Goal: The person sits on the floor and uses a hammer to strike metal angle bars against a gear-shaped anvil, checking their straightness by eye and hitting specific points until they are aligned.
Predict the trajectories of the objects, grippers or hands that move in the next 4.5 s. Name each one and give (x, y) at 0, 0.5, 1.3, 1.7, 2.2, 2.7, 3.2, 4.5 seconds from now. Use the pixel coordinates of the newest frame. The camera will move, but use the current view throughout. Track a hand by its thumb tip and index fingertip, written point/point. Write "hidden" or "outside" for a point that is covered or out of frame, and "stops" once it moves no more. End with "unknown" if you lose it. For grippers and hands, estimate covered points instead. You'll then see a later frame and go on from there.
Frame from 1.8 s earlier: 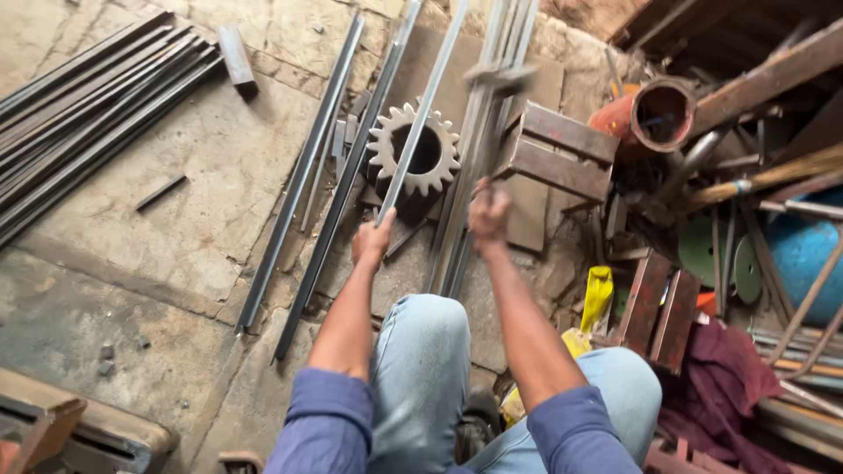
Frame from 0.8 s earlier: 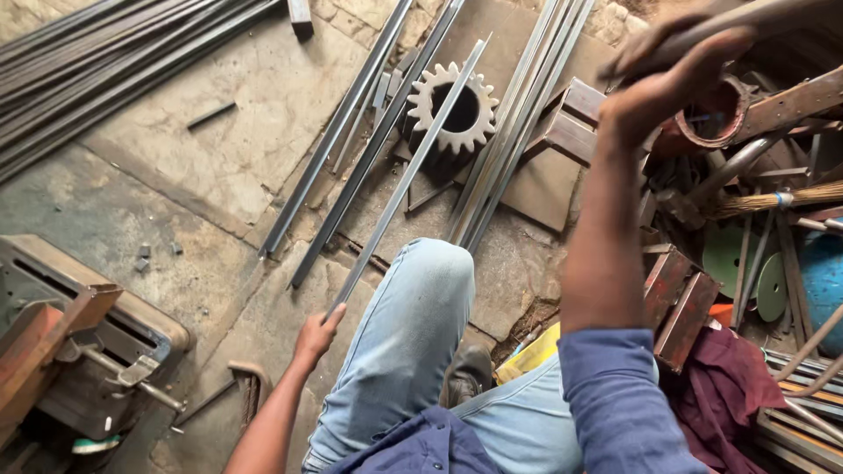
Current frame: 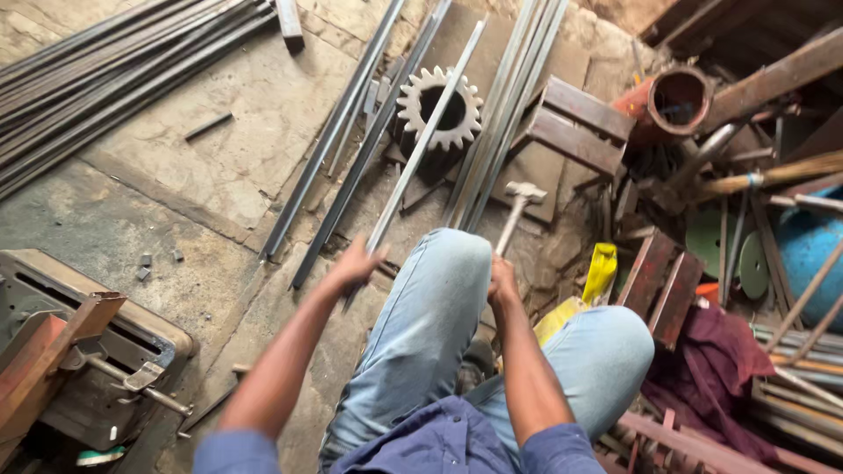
hammer: (514, 221) (504, 256) (507, 254) (627, 128) (488, 135) (645, 94) (487, 131) (493, 250)
metal angle bar: (418, 155) (522, 98) (446, 146) (424, 131) (410, 187) (438, 132) (446, 90) (472, 137)
left hand: (388, 245)/(377, 245) (535, 151)/(582, 146) (424, 220)/(424, 211) (359, 276)/(350, 254) (343, 339)/(334, 320) (402, 224)/(393, 225) (408, 187)/(398, 193) (471, 190)/(502, 181)
right hand: (489, 245)/(486, 258) (477, 265)/(457, 257) (464, 265)/(453, 276) (583, 194)/(561, 187) (490, 160)/(504, 157) (608, 158)/(568, 164) (485, 151)/(497, 137) (468, 257)/(457, 258)

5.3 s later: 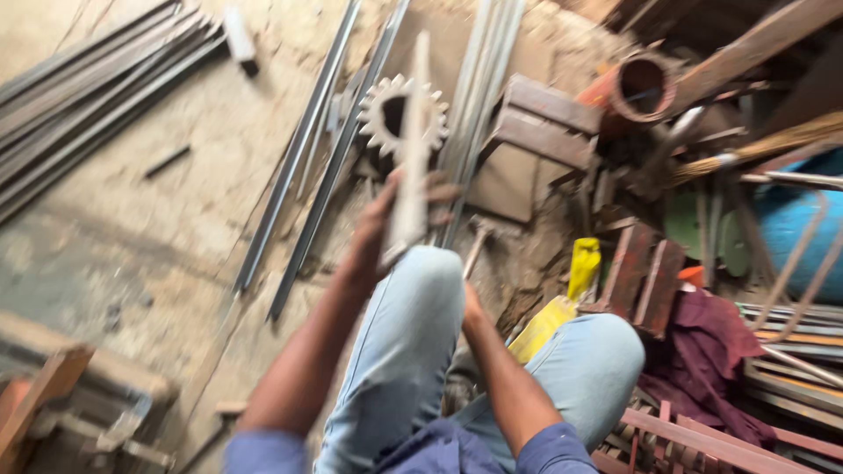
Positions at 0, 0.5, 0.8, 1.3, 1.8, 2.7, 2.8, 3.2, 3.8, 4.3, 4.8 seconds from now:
hammer: (474, 250) (512, 149) (588, 69) (499, 178) (486, 254) (519, 223) (518, 220) (516, 228) (511, 233) (502, 234) (507, 242)
metal angle bar: (415, 147) (389, 157) (400, 156) (405, 157) (469, 146) hidden hidden hidden hidden hidden hidden
metal angle bar: (323, 184) (323, 184) (323, 184) (323, 184) (323, 184) (352, 145) (355, 133) (366, 135) (419, 118) (427, 129) (431, 197)
left hand: (400, 180)/(434, 183) (351, 286)/(335, 292) (351, 277)/(339, 301) (360, 269)/(350, 287) (378, 246)/(365, 239) (319, 241)/(311, 240) (316, 238)/(309, 237) (306, 225)/(303, 249) (363, 229)/(350, 233) (357, 252)/(349, 223) (380, 227)/(388, 240)
right hand: (448, 268)/(435, 271) (495, 221)/(482, 221) (536, 122)/(520, 106) (470, 236)/(475, 250) (462, 276)/(457, 281) (536, 222)/(536, 210) (535, 221)/(534, 210) (527, 227)/(529, 215) (521, 228)/(517, 217) (514, 227)/(512, 219) (521, 237)/(516, 227)

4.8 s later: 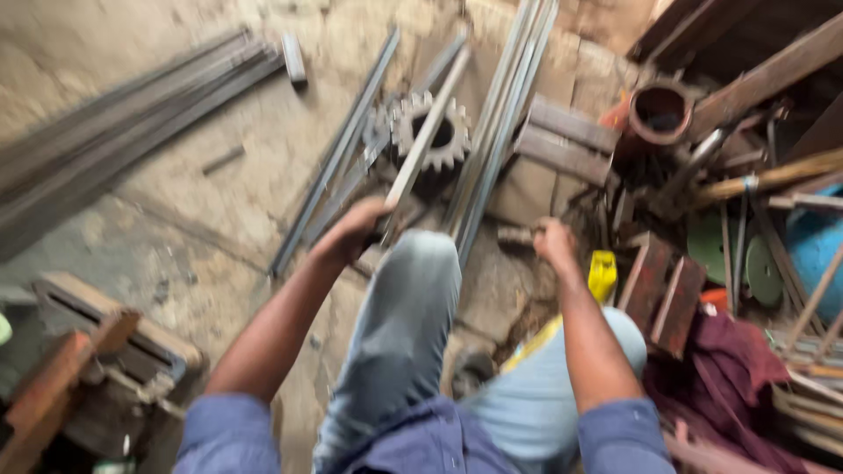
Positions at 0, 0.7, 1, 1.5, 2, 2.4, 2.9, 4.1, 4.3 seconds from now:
hammer: (523, 237) (531, 226) (530, 229) (494, 252) (574, 136) (499, 108) (529, 26) (512, 239) (508, 262)
metal angle bar: (424, 138) (502, 105) (471, 106) (424, 87) (449, 69) (446, 82) (427, 120) (505, 55) (538, 47)
left hand: (393, 203)/(400, 217) (503, 124)/(536, 106) (465, 138)/(495, 133) (385, 216)/(377, 225) (417, 173)/(402, 172) (411, 192)/(397, 190) (382, 254)/(382, 254) (499, 117)/(526, 122) (534, 89)/(574, 99)
right hand: (537, 232)/(533, 223) (545, 222)/(544, 217) (546, 235)/(545, 223) (488, 251)/(480, 255) (560, 183)/(532, 187) (482, 127)/(491, 125) (540, 45)/(514, 62) (491, 249)/(500, 261) (496, 255)/(500, 266)

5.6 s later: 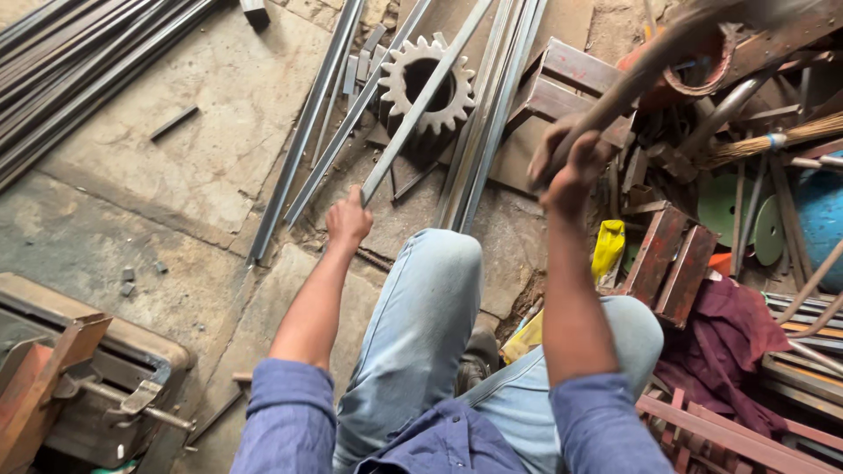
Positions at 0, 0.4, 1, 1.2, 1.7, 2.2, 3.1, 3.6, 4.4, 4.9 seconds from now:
hammer: (645, 72) (482, 94) (504, 52) (472, 95) outside (497, 152) (484, 219) (481, 223) (487, 218) (489, 218)
metal angle bar: (425, 96) (433, 92) (409, 152) (417, 160) (375, 209) (388, 153) (133, 7) (230, 97) (444, 63) (418, 76)
left hand: (369, 210)/(360, 194) (378, 210)/(369, 195) (357, 300)/(355, 292) (355, 307)/(356, 298) (329, 326)/(324, 344) (342, 306)/(333, 310) (264, 124)/(234, 96) (192, 95)/(224, 84) (356, 170)/(321, 138) (370, 207)/(354, 204)
right hand: (594, 145)/(555, 140) (483, 143)/(483, 147) (490, 112)/(494, 87) (474, 153)/(473, 162) (541, 41)/(502, 40) (479, 203)/(489, 218) (455, 237)/(454, 243) (451, 241)/(455, 250) (455, 245)/(456, 252) (457, 236)/(475, 231)

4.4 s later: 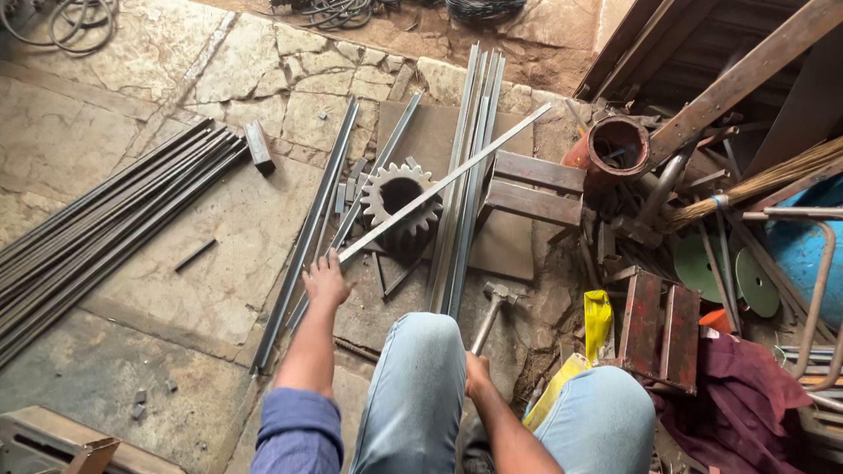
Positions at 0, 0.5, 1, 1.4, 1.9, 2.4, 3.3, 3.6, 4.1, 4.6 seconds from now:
hammer: (489, 320) (490, 320) (497, 307) (503, 305) (509, 307) (502, 306) (558, 202) (483, 168) (480, 275) (478, 321)
metal angle bar: (439, 187) (417, 198) (394, 230) (432, 210) (444, 197) (450, 190) (384, 255) (384, 271) (381, 235) (411, 239)
left hand: (363, 279)/(333, 252) (376, 313)/(362, 310) (343, 355)/(328, 337) (430, 277)/(464, 266) (448, 226)/(491, 224) (441, 208)/(490, 213) (321, 363)/(312, 353) (325, 382)/(310, 370) (347, 351)/(334, 335) (415, 280)/(444, 272)
right hand: (459, 348)/(461, 355) (459, 339)/(478, 333) (499, 310)/(498, 304) (506, 305)/(506, 302) (509, 305)/(510, 301) (499, 318)/(502, 307) (534, 270)/(523, 265) (457, 224)/(458, 212) (455, 326)/(464, 338) (449, 341)/(441, 346)

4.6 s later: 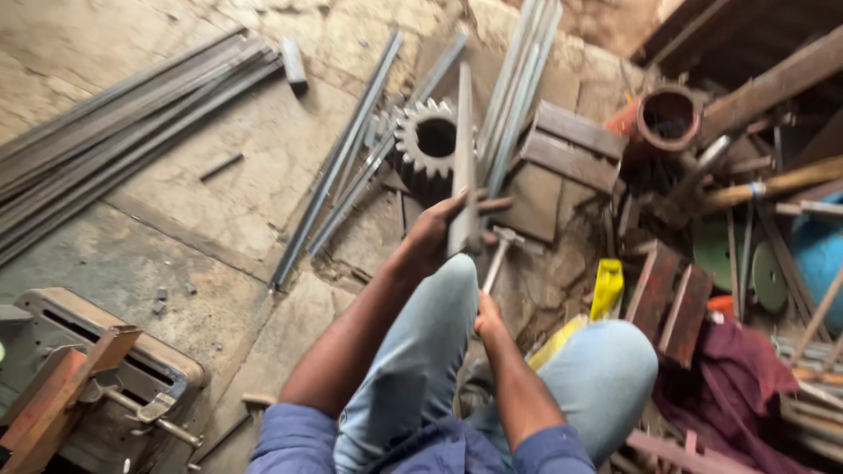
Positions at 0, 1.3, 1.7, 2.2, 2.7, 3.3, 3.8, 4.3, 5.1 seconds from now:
hammer: (497, 263) (709, 94) (528, 166) (526, 266) (530, 263) (544, 253) (529, 252) (526, 252) (536, 223)
metal angle bar: (464, 158) (420, 193) (436, 223) (446, 188) (517, 145) (540, 123) (512, 131) (443, 155) (489, 91)
left hand: (463, 198)/(488, 197) (339, 329)/(338, 308) (341, 349)/(336, 332) (421, 276)/(413, 273) (525, 185)/(539, 177) (549, 165)/(563, 149) (516, 169)/(531, 161) (379, 275)/(375, 263) (473, 164)/(427, 120)
right hand: (466, 278)/(457, 282) (695, 128)/(653, 115) (512, 224)/(517, 229) (507, 287)/(498, 289) (529, 265)/(539, 269) (532, 253)/(537, 256) (523, 253)/(531, 259) (523, 262)/(533, 263) (527, 254)/(519, 267)

